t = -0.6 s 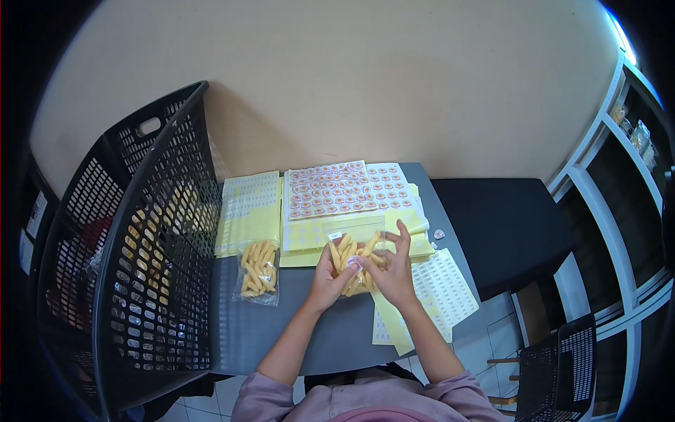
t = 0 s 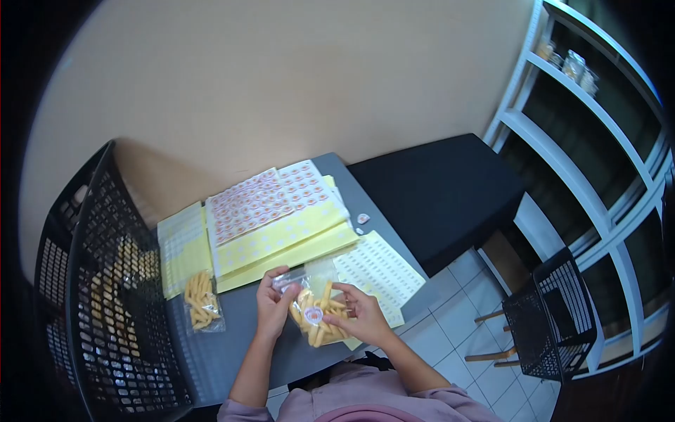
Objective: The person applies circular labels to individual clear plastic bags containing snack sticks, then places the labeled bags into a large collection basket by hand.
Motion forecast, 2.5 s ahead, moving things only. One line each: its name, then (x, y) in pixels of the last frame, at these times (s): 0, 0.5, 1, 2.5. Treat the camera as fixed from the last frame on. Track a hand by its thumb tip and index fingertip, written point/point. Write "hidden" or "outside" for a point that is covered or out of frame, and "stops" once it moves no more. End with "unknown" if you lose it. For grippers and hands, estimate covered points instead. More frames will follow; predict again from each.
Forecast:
clear bag of yellow snack sticks: (315, 310) (555, 286) (552, 298) hidden
clear bag of yellow snack sticks: (201, 301) (201, 301) (204, 274) (275, 285)
left hand: (294, 283)/(287, 269) (195, 278)/(183, 266) (214, 289)/(183, 268) (266, 265)/(263, 259)
right hand: (325, 319)/(334, 283) (564, 288)/(561, 287) (501, 256)/(505, 250) (270, 256)/(271, 254)

